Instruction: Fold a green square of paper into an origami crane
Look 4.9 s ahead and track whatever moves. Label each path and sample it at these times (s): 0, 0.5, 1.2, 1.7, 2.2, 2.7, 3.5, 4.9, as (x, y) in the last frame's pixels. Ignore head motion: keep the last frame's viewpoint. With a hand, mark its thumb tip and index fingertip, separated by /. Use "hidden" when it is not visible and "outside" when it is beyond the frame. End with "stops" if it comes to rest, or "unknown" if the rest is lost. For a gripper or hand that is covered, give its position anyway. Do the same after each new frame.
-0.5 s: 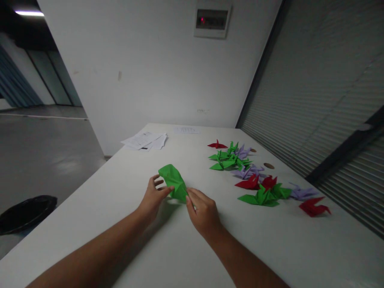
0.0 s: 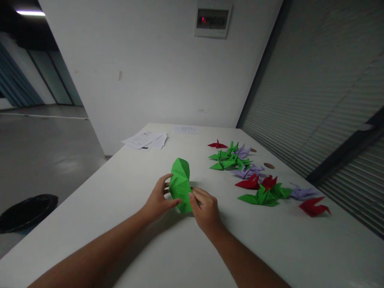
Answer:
green origami paper: (181, 186) (181, 189) (179, 186) (186, 190) (184, 191) (183, 190) (183, 201) (181, 210)
left hand: (180, 200)/(174, 177) (177, 195)/(174, 186) (173, 189)/(168, 180) (174, 192)/(172, 185) (175, 193)/(173, 188) (175, 194)/(175, 189) (175, 194)/(174, 194) (181, 208)/(178, 198)
right hand: (191, 193)/(185, 197) (191, 192)/(186, 198) (195, 191)/(187, 189) (195, 194)/(197, 179) (194, 196)/(193, 186) (195, 193)/(194, 191) (192, 196)/(193, 195) (180, 207)/(185, 209)

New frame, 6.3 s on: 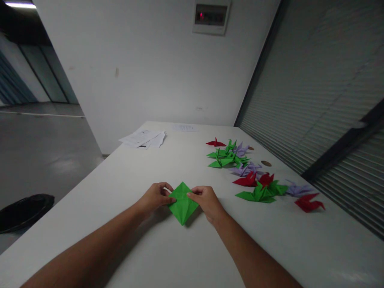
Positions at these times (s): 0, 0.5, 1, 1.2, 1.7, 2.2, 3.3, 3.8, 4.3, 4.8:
left hand: (177, 200)/(173, 193) (176, 198)/(180, 200) (183, 223)/(189, 212) (184, 225)/(189, 212) (182, 225)/(189, 215) (180, 225)/(189, 215) (178, 224)/(188, 210) stops
right hand: (185, 193)/(188, 194) (191, 193)/(191, 190) (193, 191)/(191, 189) (188, 197)/(181, 192) (182, 210)/(178, 192) (183, 208)/(183, 188) (179, 217)/(176, 193) (183, 208)/(181, 190) (187, 200)/(189, 184) (179, 213)/(176, 190)

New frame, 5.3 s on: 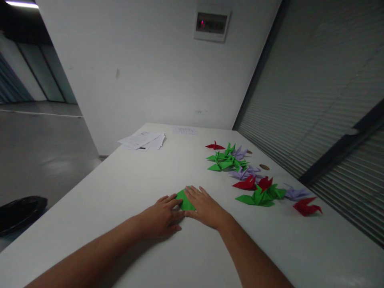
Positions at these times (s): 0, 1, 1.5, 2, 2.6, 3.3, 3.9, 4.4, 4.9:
green origami paper: (185, 201) (188, 203) (189, 204) (191, 208) (191, 208) (189, 204) (186, 198) stops
left hand: (179, 230)/(187, 214) (176, 228)/(185, 216) (177, 223)/(186, 221) (176, 221)/(190, 221) (178, 225)/(192, 224) (180, 232)/(193, 218) (181, 233)/(193, 213) (179, 230)/(192, 217) (178, 229)/(192, 219)
right hand: (183, 214)/(182, 192) (203, 205)/(192, 197) (198, 200)/(195, 203) (194, 201)/(196, 204) (194, 203)/(199, 204) (196, 198)/(195, 198) (188, 228)/(181, 201) (188, 216)/(186, 193) (187, 209)/(189, 187)

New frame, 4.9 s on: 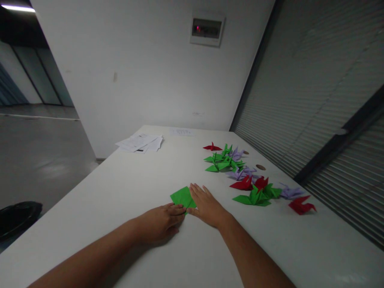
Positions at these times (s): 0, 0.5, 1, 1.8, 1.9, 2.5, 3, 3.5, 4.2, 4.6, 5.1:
left hand: (175, 231)/(189, 220) (178, 230)/(190, 225) (175, 231)/(190, 219) (176, 233)/(188, 223) (175, 233)/(189, 220) (174, 226)/(182, 216) (170, 214)/(176, 205) (174, 214)/(176, 200) (173, 211)/(176, 196) (175, 208)/(177, 196) (173, 205)/(178, 198)
right hand: (185, 210)/(186, 188) (180, 225)/(174, 200) (183, 214)/(182, 193) (185, 208)/(186, 188) (186, 209)/(185, 189) (187, 211)/(185, 192) (188, 212)/(185, 194) (185, 216)/(182, 203) (183, 222)/(180, 208) (180, 232)/(176, 216) (178, 240)/(175, 223)

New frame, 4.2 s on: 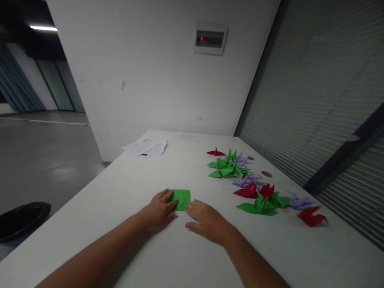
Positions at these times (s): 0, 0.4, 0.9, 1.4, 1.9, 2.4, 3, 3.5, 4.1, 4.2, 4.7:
left hand: (175, 217)/(178, 202) (177, 215)/(180, 202) (175, 211)/(181, 204) (174, 212)/(181, 204) (174, 219)/(181, 211) stops
right hand: (185, 229)/(183, 215) (182, 239)/(178, 223) (179, 248)/(177, 230) (179, 246)/(178, 229) (181, 246)/(181, 232) (181, 245)/(179, 231) (192, 213)/(188, 206) (192, 211)/(188, 200) (187, 218)/(184, 210) (187, 219)/(184, 210) (187, 222)/(183, 210)

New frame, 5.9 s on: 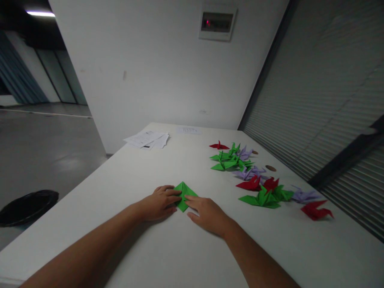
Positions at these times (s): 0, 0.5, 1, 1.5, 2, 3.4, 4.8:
green origami paper: (184, 196) (185, 196) (186, 201) (186, 204) stops
left hand: (174, 210)/(183, 200) (177, 211)/(183, 202) (178, 218)/(182, 216) (179, 214)/(185, 215) (180, 223)/(186, 227) (183, 229)/(195, 226) (184, 228)/(189, 235)
right hand: (189, 215)/(183, 202) (189, 214)/(183, 204) (189, 208)/(187, 199) (191, 214)/(187, 209) (193, 209)/(190, 202) (195, 207)/(191, 196) (188, 216)/(187, 193)

